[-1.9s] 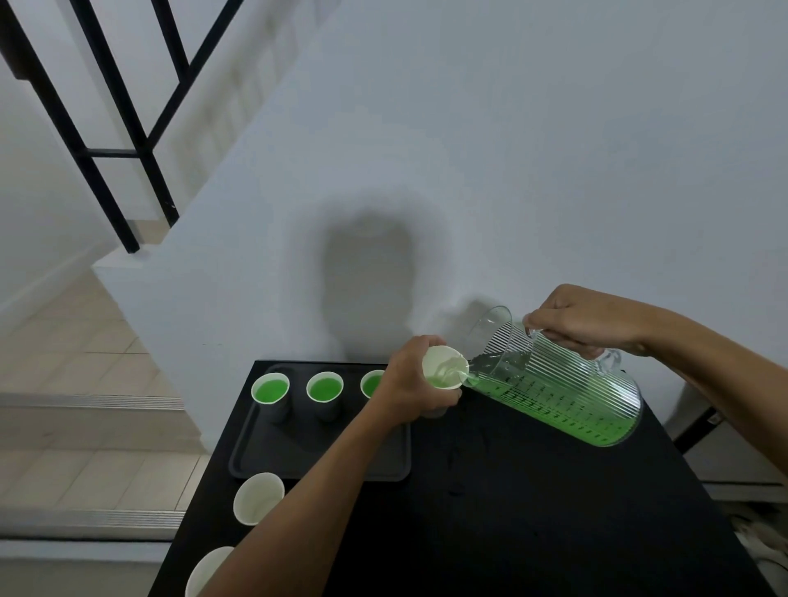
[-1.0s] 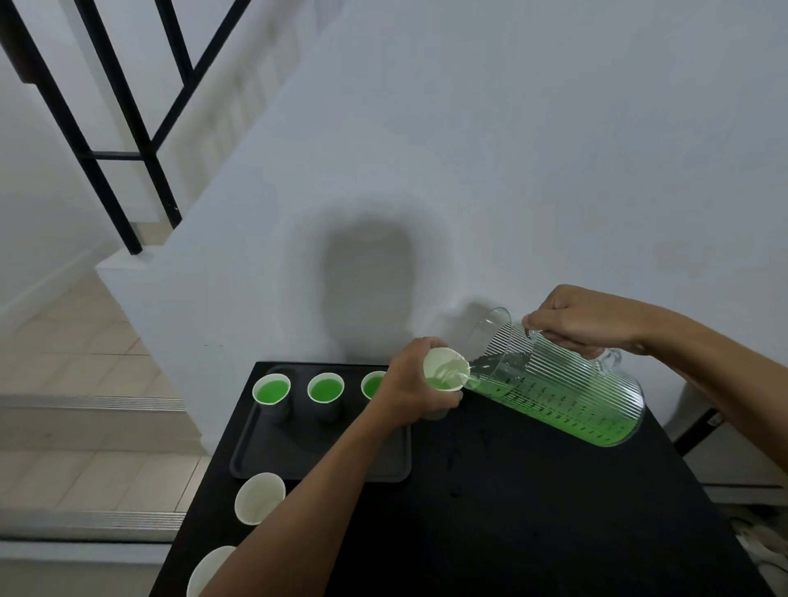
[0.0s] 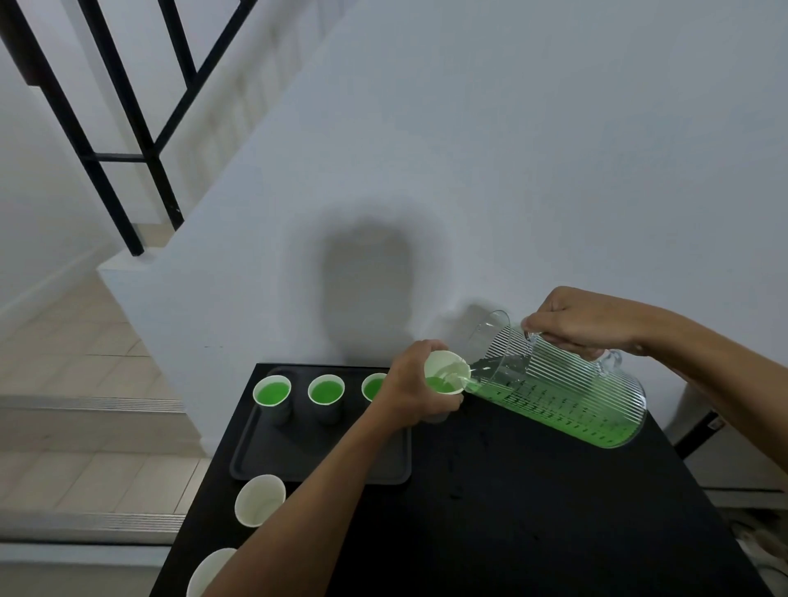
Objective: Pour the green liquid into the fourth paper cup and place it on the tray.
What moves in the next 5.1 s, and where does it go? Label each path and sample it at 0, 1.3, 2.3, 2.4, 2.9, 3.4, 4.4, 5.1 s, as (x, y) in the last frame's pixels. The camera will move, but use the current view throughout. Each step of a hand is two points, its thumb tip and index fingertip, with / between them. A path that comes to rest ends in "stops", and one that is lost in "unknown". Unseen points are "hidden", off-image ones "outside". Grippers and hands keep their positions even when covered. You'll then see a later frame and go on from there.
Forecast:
clear ribbed pitcher: (557, 386) (558, 385) (560, 387) (559, 386) (558, 385) (553, 386) (472, 433) (442, 470)
paper cup: (445, 380) (445, 380) (443, 382) (443, 382) (443, 381) (442, 385) (372, 398) (280, 405)
left hand: (457, 399)/(445, 353) (459, 398)/(446, 353) (457, 401)/(444, 355) (457, 401)/(444, 354) (456, 399)/(445, 356) (456, 403)/(445, 362) (388, 414)/(371, 374) (298, 420)/(284, 389)
right hand: (519, 323)/(569, 343) (520, 323)/(569, 342) (519, 325)/(569, 341) (520, 324)/(567, 342) (516, 323)/(563, 339) (513, 327)/(559, 341) (507, 402)/(509, 434) (470, 463)/(460, 495)

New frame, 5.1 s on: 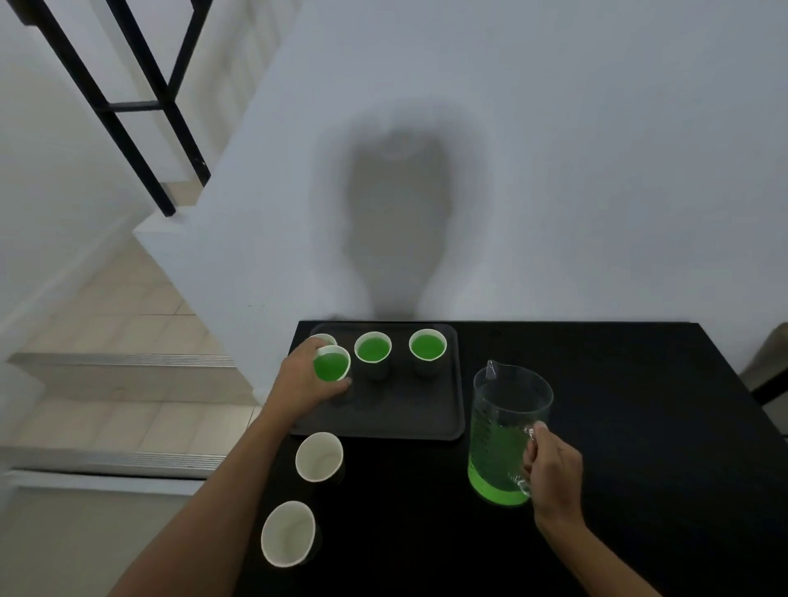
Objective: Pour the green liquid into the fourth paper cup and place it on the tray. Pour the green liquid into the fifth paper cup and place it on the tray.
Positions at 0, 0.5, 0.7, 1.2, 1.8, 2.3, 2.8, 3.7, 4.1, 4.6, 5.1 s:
clear ribbed pitcher: (507, 434) (500, 434) (497, 433) (497, 433) (500, 434) (502, 436) (515, 437) (627, 371) (670, 346) (681, 344) (692, 342)
paper cup: (331, 368) (312, 381) (313, 384) (318, 390) stops
paper cup: (321, 460) (321, 460) (321, 460) (321, 460) (321, 460) (324, 456) (362, 435) (508, 342) (530, 337) stops
left hand: (350, 382)/(333, 351) (327, 394)/(309, 366) (328, 397)/(311, 369) (332, 403)/(315, 374) (298, 383)/(275, 368) (345, 479)/(319, 432) (377, 456)/(356, 409) (513, 363)/(498, 308) (539, 358)/(520, 298) (545, 360)/(525, 301) (547, 363)/(526, 305)
right hand: (538, 427)/(529, 460) (529, 438)/(519, 470) (527, 439)/(515, 470) (529, 443)/(518, 477) (533, 444)/(522, 478) (533, 443)/(523, 478) (547, 437)/(541, 471) (657, 310)/(708, 357) (669, 273)/(744, 306) (649, 270)/(728, 295) (639, 264)/(724, 286)

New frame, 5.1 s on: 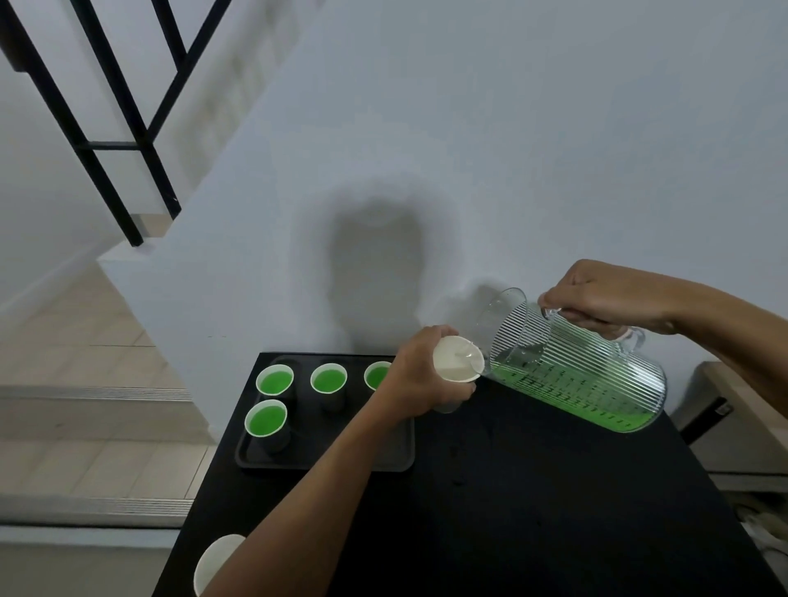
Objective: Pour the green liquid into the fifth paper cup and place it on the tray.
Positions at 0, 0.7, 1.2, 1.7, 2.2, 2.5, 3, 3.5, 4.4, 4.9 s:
paper cup: (456, 367) (456, 370) (457, 373) (457, 374) (456, 374) (456, 375) stops
left hand: (472, 388)/(458, 336) (472, 391)/(460, 341) (475, 394)/(463, 344) (472, 395)/(460, 344) (472, 394)/(459, 345) (471, 394)/(458, 346) (469, 395)/(458, 348) stops

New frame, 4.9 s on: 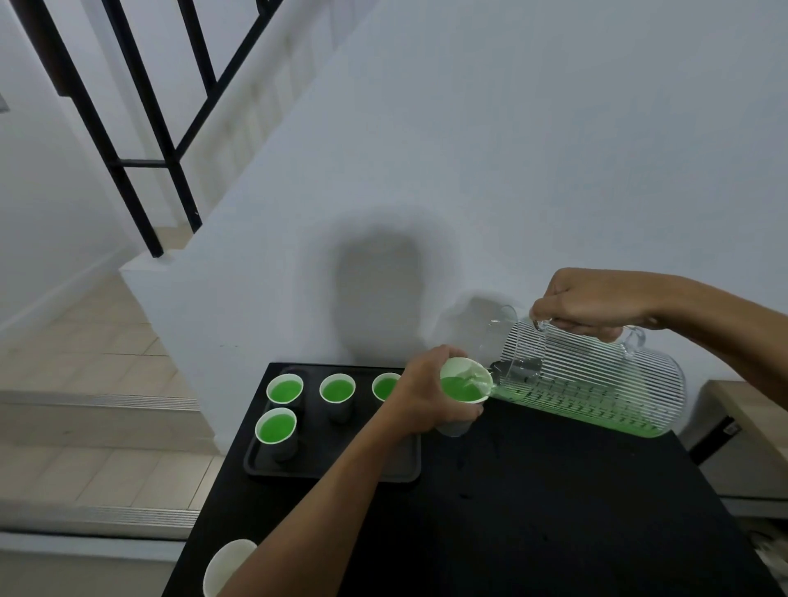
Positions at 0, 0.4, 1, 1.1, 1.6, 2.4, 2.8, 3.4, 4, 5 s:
clear ribbed pitcher: (585, 375) (582, 374) (583, 372) (583, 372) (577, 369) (505, 403) (471, 444) (445, 475) (436, 485) (440, 486)
paper cup: (463, 389) (461, 389) (460, 391) (460, 390) (456, 388) (417, 388) (378, 395) (335, 409) (340, 417) (340, 426)
left hand: (478, 408)/(466, 363) (476, 408)/(464, 364) (475, 410)/(464, 365) (476, 410)/(464, 364) (472, 408)/(461, 364) (432, 409)/(419, 373) (388, 420)/(373, 384) (344, 435)/(328, 405) (348, 445)/(335, 414) (348, 459)/(317, 409)
right hand: (535, 315)/(581, 326) (532, 316)/(577, 325) (531, 315)/(575, 324) (533, 314)/(576, 323) (525, 314)/(569, 323) (530, 347)/(558, 383) (506, 420)/(507, 452) (471, 469)/(467, 503) (461, 487)/(456, 522) (465, 491)/(457, 528)

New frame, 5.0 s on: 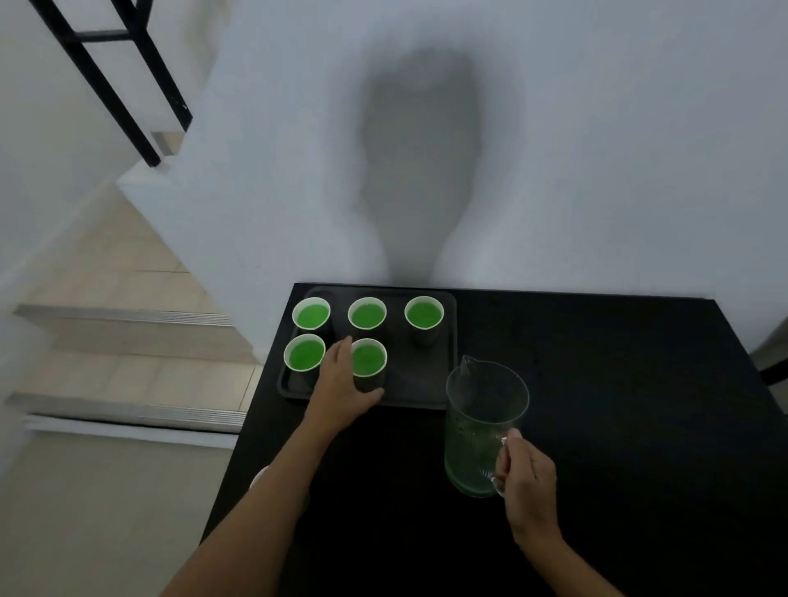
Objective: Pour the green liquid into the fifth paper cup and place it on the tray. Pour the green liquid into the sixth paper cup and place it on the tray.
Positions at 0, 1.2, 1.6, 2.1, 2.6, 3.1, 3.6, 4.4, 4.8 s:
clear ribbed pitcher: (484, 427) (509, 412) (588, 381) (694, 337) (734, 311) (744, 300) (749, 297) (742, 297) (736, 295)
paper cup: (261, 480) (358, 413) (473, 344) (557, 313) (573, 309) (571, 308) (573, 312) (568, 319) (566, 322)
left hand: (382, 392)/(347, 339) (370, 436)/(349, 368) (477, 361)/(450, 293) (543, 333)/(525, 263) (557, 332)/(542, 263) (564, 329)/(542, 264) (563, 331)/(543, 269) (562, 337)/(541, 272) (563, 340)/(542, 275)
right hand: (512, 434)/(503, 473) (552, 403)/(556, 447) (648, 338)/(672, 397) (727, 252)/outside (708, 222)/outside (689, 216)/outside (678, 216)/(773, 231) (666, 216)/(754, 227) (658, 215)/(740, 228)

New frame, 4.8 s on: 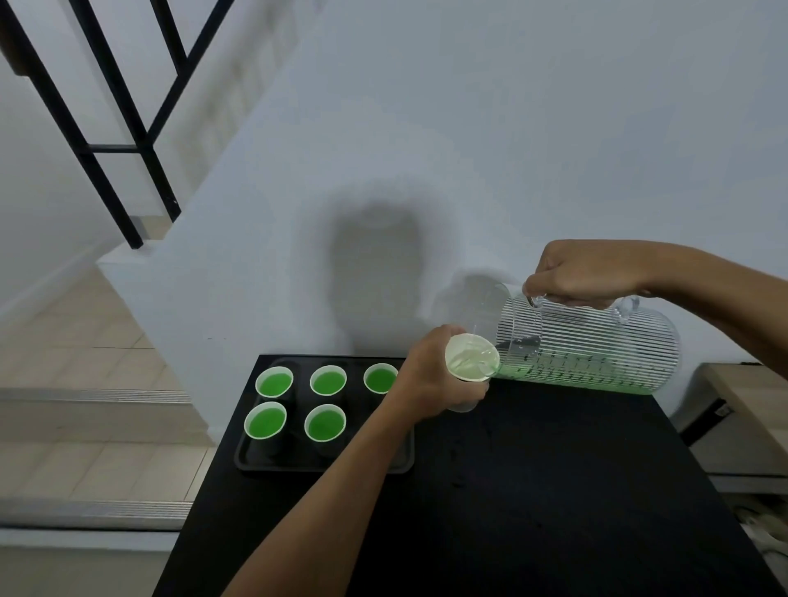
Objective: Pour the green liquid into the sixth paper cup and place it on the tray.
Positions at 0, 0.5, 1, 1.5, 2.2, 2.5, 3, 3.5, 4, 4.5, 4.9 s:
clear ribbed pitcher: (581, 343) (579, 344) (575, 340) (569, 336) (561, 332) (558, 327) (552, 322) (532, 319) (532, 326) (494, 374) (482, 377)
paper cup: (469, 366) (470, 367) (470, 367) (468, 368) (462, 369) (460, 370) (456, 374) (450, 377) (442, 378) (409, 394) (392, 412)
left hand: (485, 389)/(466, 337) (484, 389)/(467, 340) (483, 389)/(466, 337) (482, 389)/(466, 339) (475, 389)/(460, 339) (474, 391)/(459, 341) (471, 395)/(455, 344) (464, 397)/(447, 348) (458, 398)/(437, 350) (427, 410)/(407, 374) (406, 429)/(386, 394)
right hand: (529, 290)/(572, 298) (527, 290)/(568, 298) (521, 289)/(562, 291) (511, 288)/(552, 286) (501, 287)/(537, 285) (496, 286)/(527, 277) (483, 287)/(515, 272) (456, 290)/(488, 282) (468, 288)/(509, 284) (528, 334)/(541, 368) (504, 377)/(496, 401)

